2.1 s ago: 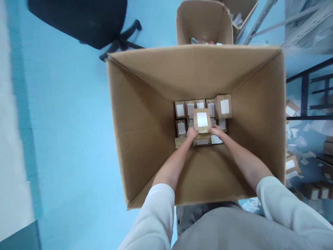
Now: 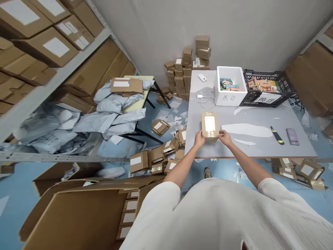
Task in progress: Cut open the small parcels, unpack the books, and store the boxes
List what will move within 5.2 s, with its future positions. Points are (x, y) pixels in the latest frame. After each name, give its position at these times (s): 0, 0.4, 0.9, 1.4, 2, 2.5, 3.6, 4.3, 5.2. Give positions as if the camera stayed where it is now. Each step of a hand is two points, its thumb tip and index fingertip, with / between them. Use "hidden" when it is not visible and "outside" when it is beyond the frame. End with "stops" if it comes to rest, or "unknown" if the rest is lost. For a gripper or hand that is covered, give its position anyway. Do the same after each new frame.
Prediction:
small cardboard parcel with white label: (129, 186) (129, 186) (129, 186) (129, 186) (129, 186) (130, 186) (122, 219) (56, 224) (196, 136)
left hand: (204, 136)/(204, 130) (192, 137)/(191, 131) (124, 194)/(121, 187) (106, 240)/(104, 233) (133, 215)/(131, 211) (141, 206)/(140, 202) (129, 219)/(133, 216) (56, 249)/(55, 236) (197, 145)/(193, 139)
right hand: (218, 135)/(219, 132) (204, 132)/(202, 127) (133, 180)/(129, 179) (120, 208)/(118, 207) (136, 193)/(136, 189) (142, 187)/(142, 179) (136, 218)/(138, 204) (85, 230)/(86, 212) (204, 147)/(202, 143)

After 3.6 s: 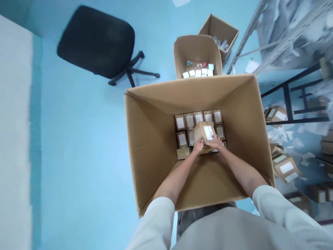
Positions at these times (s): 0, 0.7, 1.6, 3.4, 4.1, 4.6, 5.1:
small cardboard parcel with white label: (205, 133) (293, 144) outside hidden hidden hidden hidden
left hand: (204, 138)/(203, 137) (259, 157)/(265, 140) outside (185, 155)/(184, 149) (185, 157)/(184, 155) stops
right hand: (205, 145)/(212, 138) (267, 171)/(281, 157) outside (217, 159)/(214, 155) (198, 156)/(197, 155) (189, 158)/(189, 154) (190, 159)/(191, 152)

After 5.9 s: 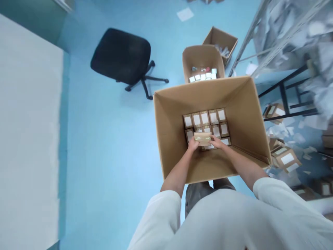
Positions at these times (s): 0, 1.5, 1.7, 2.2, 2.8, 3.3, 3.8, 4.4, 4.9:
smaller taped cardboard parcel: (202, 139) outside outside outside outside outside outside outside outside
left hand: (201, 141)/(197, 134) outside outside outside outside outside outside outside outside
right hand: (206, 141)/(207, 136) outside outside outside outside outside outside outside outside

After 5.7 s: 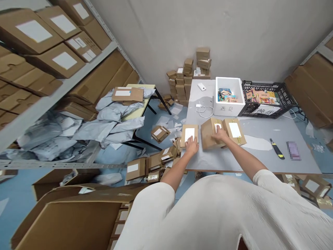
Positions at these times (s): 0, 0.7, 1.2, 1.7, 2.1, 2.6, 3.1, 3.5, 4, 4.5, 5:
small cardboard parcel with white label: (235, 131) (235, 131) (230, 130) (228, 133) (224, 133) (222, 134) (223, 134) (229, 133) (242, 135) (242, 137) (242, 140)
small cardboard parcel with white label: (213, 133) (208, 136) (205, 134) stops
left hand: (197, 145)/(197, 137) (200, 142)/(200, 133) (228, 144)/(230, 137) (235, 148)/(236, 140) (229, 147)/(231, 140) (218, 144)/(220, 139) (220, 143)/(222, 138) (229, 143)/(229, 134) (250, 145)/(246, 138) (248, 132)/(246, 125) (242, 133)/(236, 131)
right hand: (212, 136)/(217, 126) (219, 137)/(220, 132) (233, 138)/(238, 132) (241, 139)/(241, 135) (236, 140)/(233, 136) (233, 142)/(230, 137) (235, 140)/(233, 136) (244, 142)/(240, 137) (262, 143)/(257, 137) (259, 143)/(259, 140) (261, 137)/(262, 132)

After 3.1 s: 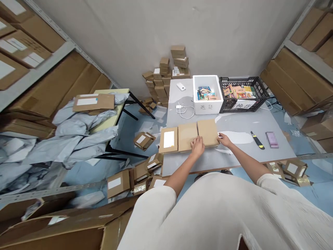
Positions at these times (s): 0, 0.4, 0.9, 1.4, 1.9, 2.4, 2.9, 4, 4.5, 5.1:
small cardboard parcel with white label: (208, 133) (214, 131) (228, 131) (229, 133) (229, 136) (232, 136) (231, 134) (232, 131) (233, 131) (236, 125)
left hand: (203, 144)/(204, 138) (212, 142)/(211, 133) (232, 141)/(228, 135) (229, 128)/(227, 121) (224, 130)/(219, 128) (224, 125)/(220, 127) (228, 133)/(222, 127) unknown
right hand: (217, 139)/(216, 134) (226, 139)/(222, 134) (244, 137)/(239, 132) (241, 138)/(242, 134) (242, 131)/(243, 127) (247, 126)/(246, 127) (245, 131)/(244, 129) (243, 123)/(245, 119) (245, 127)/(246, 128) (248, 121)/(244, 119)

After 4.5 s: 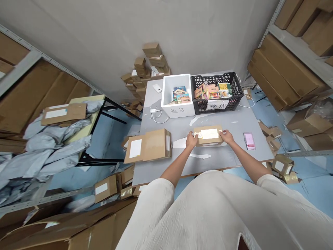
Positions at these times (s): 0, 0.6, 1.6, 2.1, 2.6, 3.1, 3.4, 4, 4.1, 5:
small cardboard parcel with white label: (209, 135) (208, 130) (203, 129) (197, 135) (208, 136) stops
black and yellow utility knife: (234, 143) (234, 143) (234, 143) (234, 143) (234, 143) (236, 140) (236, 139) (235, 125) (226, 127) (197, 139)
left hand: (197, 134)/(193, 131) (204, 130)/(203, 125) (210, 132)/(209, 125) (189, 140)/(183, 130) (199, 142)/(198, 135) (204, 149)/(205, 141) (204, 149)/(205, 141) (204, 149)/(206, 141) (204, 150)/(206, 141) (200, 150)/(202, 141)
right hand: (220, 132)/(222, 132) (218, 126)/(216, 124) (216, 127)/(212, 127) (210, 133)/(208, 135) (225, 138)/(223, 137) (233, 145)/(235, 141) (231, 146)/(234, 141) (231, 128)/(230, 129) (225, 129)/(223, 128) (208, 136)/(207, 135)

